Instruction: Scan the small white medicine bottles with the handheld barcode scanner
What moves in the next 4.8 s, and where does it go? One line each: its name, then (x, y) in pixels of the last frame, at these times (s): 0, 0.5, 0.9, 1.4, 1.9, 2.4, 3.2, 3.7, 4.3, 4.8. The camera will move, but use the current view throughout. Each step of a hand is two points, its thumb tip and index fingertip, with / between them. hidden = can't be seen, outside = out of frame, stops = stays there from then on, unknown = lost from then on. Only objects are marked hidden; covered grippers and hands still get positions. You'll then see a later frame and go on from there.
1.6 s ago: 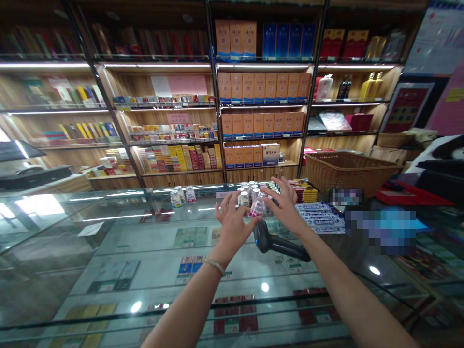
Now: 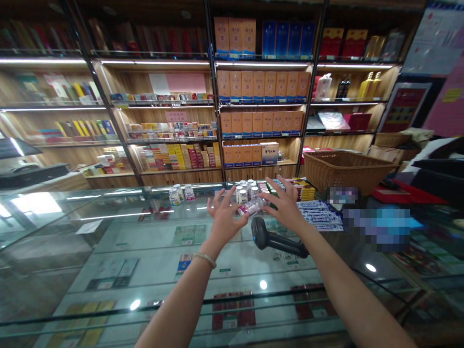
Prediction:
white bottle with pink label: (251, 208) (250, 205) (249, 205) (249, 204) (247, 205) (242, 203) (236, 202) stops
black handheld barcode scanner: (273, 240) (273, 240) (273, 240) (273, 240) (273, 240) (268, 233) (269, 224) (267, 224) (268, 223) (270, 220)
left hand: (244, 214)/(243, 212) (246, 213)/(242, 197) (244, 213)/(242, 200) (244, 212)/(241, 202) (242, 212)/(240, 201) (237, 210)/(235, 200) (233, 209)/(229, 198) stops
right hand: (263, 205)/(259, 197) (263, 204)/(261, 196) (262, 204)/(261, 197) (262, 202)/(259, 194) (262, 249)/(267, 217) (270, 241)/(267, 229) (269, 236)/(267, 222) (269, 237)/(265, 217) (269, 237)/(268, 223) (269, 231)/(269, 216)

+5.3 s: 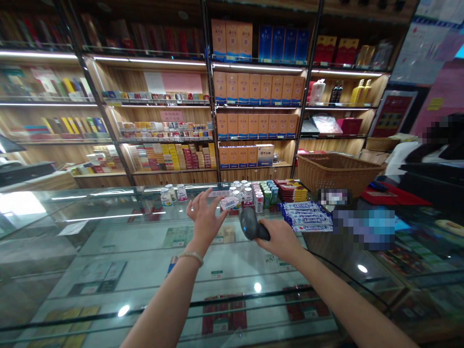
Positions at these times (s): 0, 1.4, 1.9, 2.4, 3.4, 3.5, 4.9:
white bottle with pink label: (229, 202) (230, 201) (237, 204) (244, 203) (237, 201) (236, 201) (172, 205)
black handheld barcode scanner: (257, 228) (256, 242) stops
left hand: (226, 209)/(223, 198) (226, 209)/(223, 198) (234, 212)/(231, 202) (237, 210)/(234, 202) (232, 207)/(229, 205) (233, 208)/(229, 207) (168, 214)/(164, 213)
right hand: (258, 239)/(258, 226) (245, 198)/(250, 192) (239, 201)/(244, 209) unknown

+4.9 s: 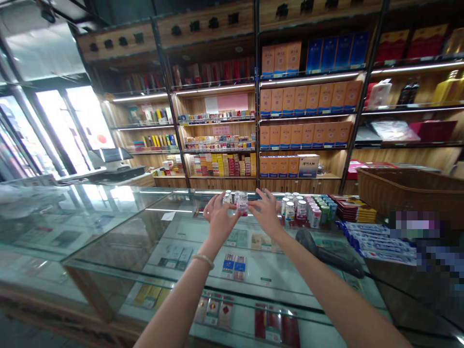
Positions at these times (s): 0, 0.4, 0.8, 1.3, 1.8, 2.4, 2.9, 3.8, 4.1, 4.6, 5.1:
white bottle with pink label: (242, 204) (240, 206) (238, 210) (237, 212) (237, 213) (236, 212) (236, 208) (236, 203) stops
left hand: (239, 211)/(236, 210) (236, 212)/(234, 212) (236, 217)/(234, 217) (234, 219)/(232, 219) (233, 220)/(230, 208) (231, 219)/(234, 207) (231, 214)/(233, 202) (232, 209)/(233, 198) (232, 208)/(234, 197) (232, 207)/(234, 197) (233, 206)/(232, 193)
right hand: (248, 205)/(246, 206) (246, 207)/(243, 207) (244, 212)/(242, 212) (243, 215)/(242, 215) (244, 218)/(243, 205) (244, 218)/(238, 206) (243, 214)/(238, 202) (243, 208)/(238, 198) (243, 207)/(239, 197) stops

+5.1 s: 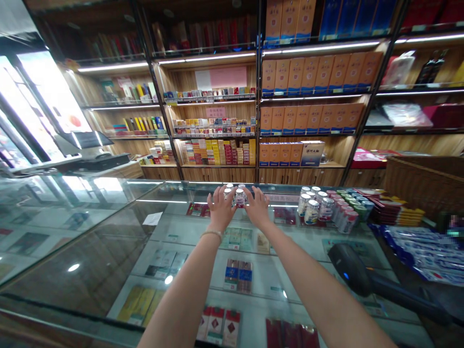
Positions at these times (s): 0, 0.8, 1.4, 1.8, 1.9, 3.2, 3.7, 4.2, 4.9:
left hand: (235, 204)/(235, 188) (236, 198)/(232, 178) (260, 202)/(255, 179) (279, 205)/(272, 183) (285, 207)/(278, 185) (308, 217)/(301, 199) (307, 219)/(301, 201) (302, 220)/(297, 202) (302, 220)/(296, 203)
right hand: (247, 205)/(243, 188) (254, 202)/(253, 182) (283, 204)/(281, 180) (312, 206)/(310, 183) (320, 207)/(318, 185) (338, 217)/(336, 197) (334, 215)/(328, 197) (320, 208)/(311, 196) (314, 207)/(312, 203)

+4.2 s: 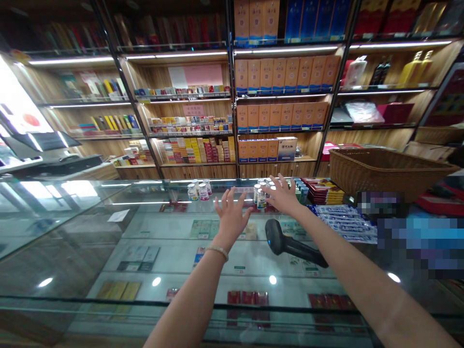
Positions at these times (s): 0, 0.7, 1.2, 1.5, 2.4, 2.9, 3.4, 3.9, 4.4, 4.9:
left hand: (249, 208)/(245, 194) (249, 208)/(245, 195) (252, 210)/(246, 198) (254, 211)/(250, 206) (254, 207)/(253, 205) (254, 208)/(254, 206) (261, 215)/(252, 192) (257, 214)/(254, 201) (256, 213)/(254, 202) (249, 209)/(247, 198)
right hand: (267, 198)/(262, 188) (262, 197)/(262, 194) (261, 195)/(261, 193) (258, 194)/(258, 192) (273, 202)/(274, 201) (276, 210)/(273, 199) (276, 207)/(274, 200) (277, 206)/(274, 204) (276, 205)/(274, 202) (274, 257)/(278, 218)

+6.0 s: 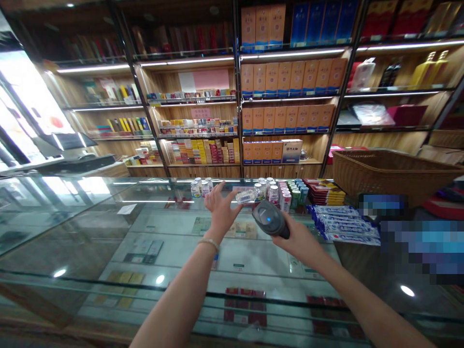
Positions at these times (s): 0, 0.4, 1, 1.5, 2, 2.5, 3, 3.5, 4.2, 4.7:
black handheld barcode scanner: (276, 223) (274, 225) (281, 217) (279, 225) (276, 233) (280, 237) stops
white bottle with multicolored label: (246, 196) (246, 197) (246, 197) (246, 196) (246, 197) (248, 195) (252, 198) (259, 198) stops
left hand: (242, 203)/(239, 193) (242, 203)/(239, 194) (243, 203)/(239, 194) (243, 203)/(239, 194) (242, 203)/(239, 193) (243, 202)/(240, 192) (248, 204)/(245, 193) (255, 207)/(249, 192) (255, 206)/(249, 198) (261, 210)/(254, 199)
right hand: (274, 237)/(272, 219) (273, 241)/(272, 225) (281, 229)/(282, 219) (281, 235)/(281, 223) (279, 243)/(279, 232) (272, 215)/(275, 200) (265, 193)/(265, 197) (271, 193)/(269, 193) (268, 193)/(267, 195) (266, 196)/(268, 194)

